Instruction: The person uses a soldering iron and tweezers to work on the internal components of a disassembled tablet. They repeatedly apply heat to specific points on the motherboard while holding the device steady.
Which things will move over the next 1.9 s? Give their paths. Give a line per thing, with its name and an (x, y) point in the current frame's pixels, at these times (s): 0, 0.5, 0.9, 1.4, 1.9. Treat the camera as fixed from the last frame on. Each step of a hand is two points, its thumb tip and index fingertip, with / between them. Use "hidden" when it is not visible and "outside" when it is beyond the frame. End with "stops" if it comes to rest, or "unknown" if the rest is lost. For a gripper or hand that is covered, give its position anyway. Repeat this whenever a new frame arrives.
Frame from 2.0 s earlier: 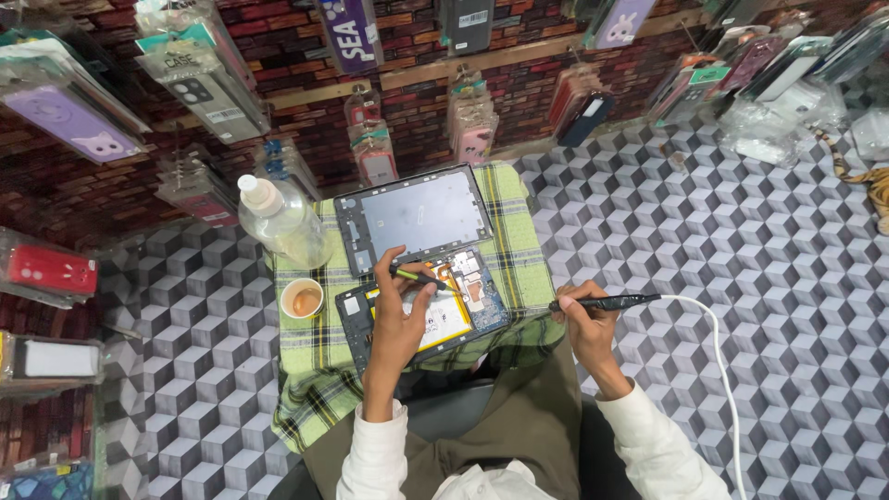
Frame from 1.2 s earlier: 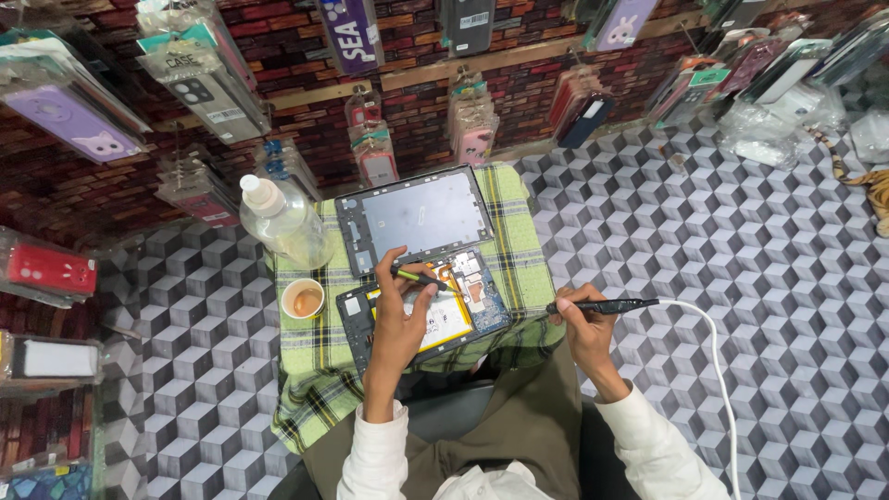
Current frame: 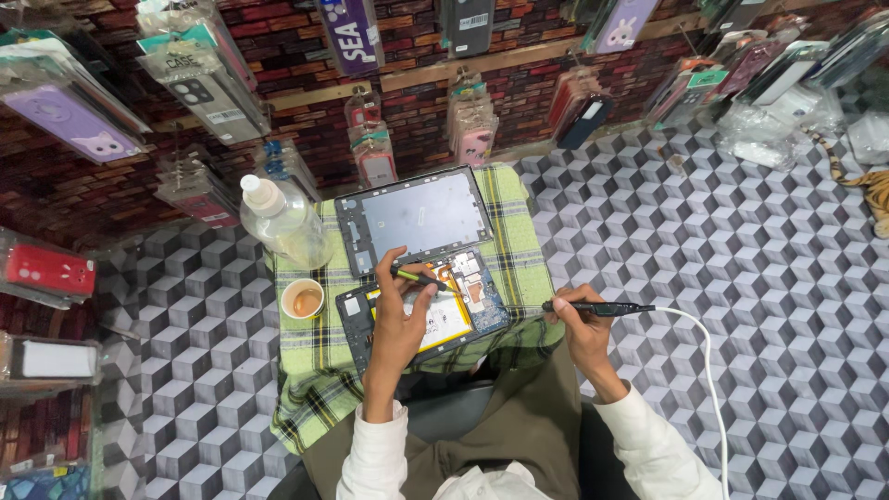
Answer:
black soldering iron with white cord: (588, 307) (584, 310) (577, 316) (572, 316) (568, 317)
right hand: (559, 302)/(562, 308) (554, 303)/(557, 309) (546, 308)/(548, 315) (541, 310)/(541, 316) (538, 311)/(538, 316)

